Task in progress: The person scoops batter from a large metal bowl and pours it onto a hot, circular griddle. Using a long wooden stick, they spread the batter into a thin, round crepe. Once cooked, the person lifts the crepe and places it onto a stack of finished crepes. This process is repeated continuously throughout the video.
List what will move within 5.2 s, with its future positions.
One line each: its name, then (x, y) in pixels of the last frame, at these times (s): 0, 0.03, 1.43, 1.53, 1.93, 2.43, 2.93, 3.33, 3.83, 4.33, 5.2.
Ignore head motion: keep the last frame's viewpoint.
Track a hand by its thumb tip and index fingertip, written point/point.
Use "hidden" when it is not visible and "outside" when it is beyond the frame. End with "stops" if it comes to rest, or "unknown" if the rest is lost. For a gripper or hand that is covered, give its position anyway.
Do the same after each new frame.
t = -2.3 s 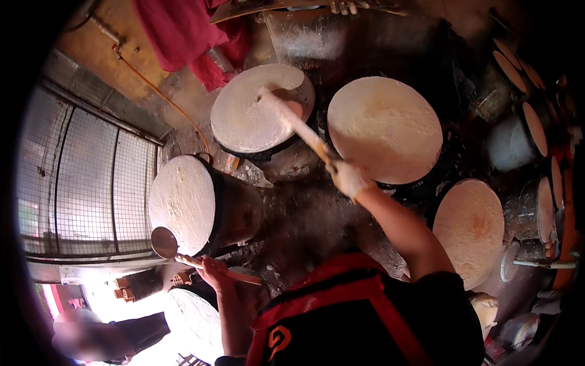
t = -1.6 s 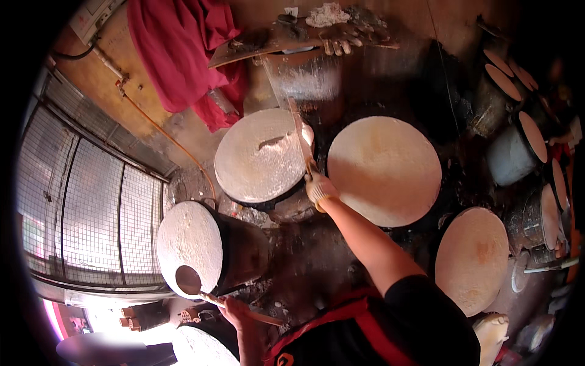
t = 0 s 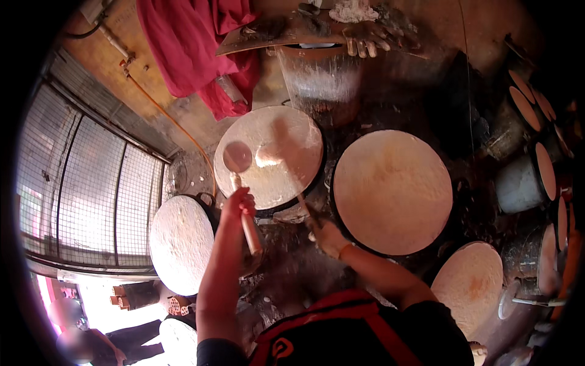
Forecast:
metal ladle with wooden handle: (239, 185) (242, 185) (187, 319) (184, 328) (218, 345) (269, 335) (336, 335) (351, 343) (328, 350) outside outside
long flat wooden stick: (300, 195) (289, 190) (288, 213) (287, 221) (247, 308) (271, 346) (333, 345) (348, 353) (324, 360) outside outside
large round crepe with browned spot: (469, 288) (469, 288) (469, 288) (469, 288) (469, 288) (469, 288) (469, 288) (471, 287) (519, 300) outside outside
left hand: (246, 188)/(241, 197) (247, 187)/(242, 197) (202, 332)/(200, 332) (196, 337)/(194, 342) (218, 348)/(218, 356) (267, 344)/(270, 349) (326, 339)/(334, 346) (342, 347)/(351, 352) (322, 356)/(321, 363) outside outside
right hand: (309, 222)/(309, 222) (304, 223)/(303, 223) (303, 255)/(302, 246) (299, 264)/(301, 259) (282, 339)/(283, 317) (395, 348)/(406, 334) (463, 342)/(468, 334) (477, 336)/(480, 334) (525, 346)/(527, 342) outside outside

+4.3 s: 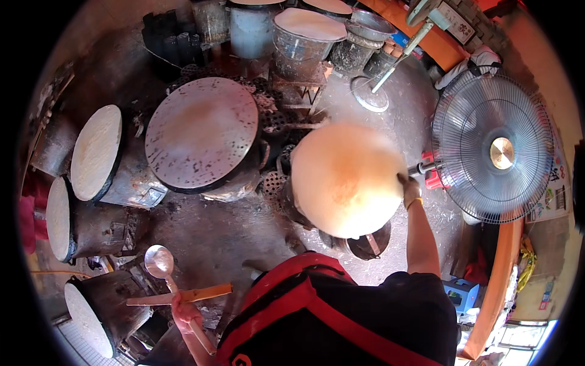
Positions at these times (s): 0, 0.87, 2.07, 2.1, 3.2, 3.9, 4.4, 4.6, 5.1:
metal ladle with wooden handle: (172, 285) (233, 338) outside outside outside (188, 253) (214, 111) (204, 108) (164, 122)
long flat wooden stick: (180, 296) (250, 344) outside outside outside (248, 169) (264, 122) (247, 123) (205, 110)
large round crepe with browned spot: (348, 180) (339, 184) (334, 172) stops
left hand: (176, 293)/(177, 298) (245, 345)/(246, 348) outside outside outside (201, 267)/(199, 270) (221, 121)/(218, 122) (204, 128)/(198, 121) (173, 132)/(170, 130)
right hand: (401, 174)/(402, 175) (338, 189)/(340, 170) outside/(295, 365) outside outside (284, 204)/(272, 196) (286, 175)/(283, 168) (266, 173)/(269, 164) (215, 144)/(221, 135)

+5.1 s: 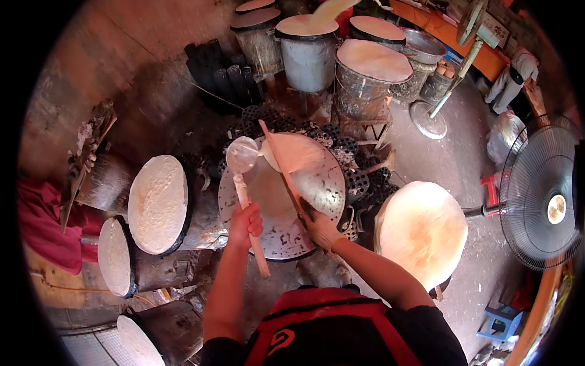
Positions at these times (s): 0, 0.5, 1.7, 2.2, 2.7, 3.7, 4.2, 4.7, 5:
metal ladle with wooden handle: (243, 192) (246, 202) (183, 248) (184, 290) (191, 298) (189, 306) (181, 327) (200, 328) (214, 329)
long flat wooden stick: (286, 176) (293, 175) (272, 192) (282, 212) (299, 210) (254, 242) (285, 254) (323, 245) (330, 218)
left hand: (255, 204)/(251, 201) (255, 216)/(252, 213) (199, 252)/(197, 251) (198, 286)/(195, 288) (205, 292)/(202, 295) (202, 305)/(200, 308) (193, 326)/(191, 327) (215, 327)/(212, 328) (229, 327)/(226, 328)
right hand: (303, 215)/(306, 202) (309, 223)/(314, 208) (317, 211)/(313, 204) (337, 208)/(327, 204) (354, 190)/(342, 190) (314, 279)/(303, 260) (329, 297)/(320, 279) (355, 280)/(357, 268) (376, 256)/(370, 235)

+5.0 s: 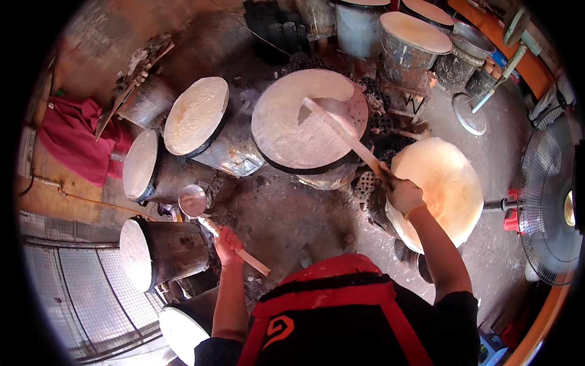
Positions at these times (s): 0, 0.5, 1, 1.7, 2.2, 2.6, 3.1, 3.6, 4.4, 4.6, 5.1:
metal ladle with wooden handle: (210, 225) (235, 220) (255, 217) (273, 197) (290, 179) (290, 169) (272, 153) (260, 160) (190, 226) (202, 234) (168, 241)
long flat wooden stick: (349, 140) (360, 126) (345, 88) (353, 135) (353, 140) (353, 144) (354, 150) (273, 141) (257, 153) (189, 233) (176, 248)
left hand: (226, 228)/(222, 228) (250, 227)/(248, 226) (269, 226)/(267, 225) (274, 206)/(287, 205) (303, 184)/(300, 182) (295, 165)/(299, 166) (282, 152)/(278, 160) (267, 160)/(264, 174) (198, 232)/(195, 232) (206, 237)/(207, 242) (173, 247)/(171, 253)
right hand: (385, 190)/(384, 168) (396, 166)/(392, 149) (365, 118)/(366, 109) (363, 155)/(363, 154) (355, 158)/(346, 145) (356, 160)/(352, 156) (363, 176)/(359, 164) (331, 186)/(325, 166) (292, 195)/(294, 180) (234, 239)/(237, 227) (260, 100)/(260, 97)

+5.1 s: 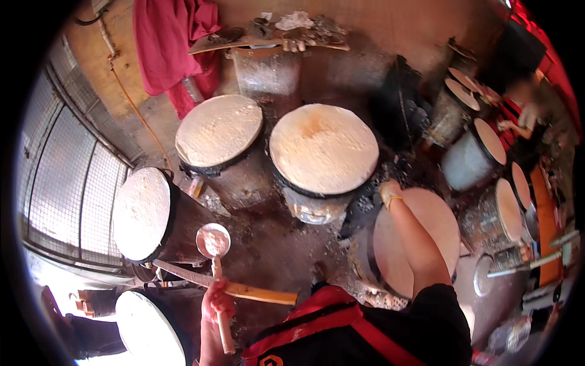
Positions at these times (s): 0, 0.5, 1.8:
metal ladle with wooden handle: (218, 271) (218, 251) (232, 232)
long flat wooden stick: (224, 286) (224, 271) (237, 252)
left hand: (220, 281)/(216, 289) (219, 266)/(219, 263) (229, 245)/(229, 245)
right hand: (384, 184)/(383, 180) (377, 182)/(375, 173) (376, 156)/(378, 141)

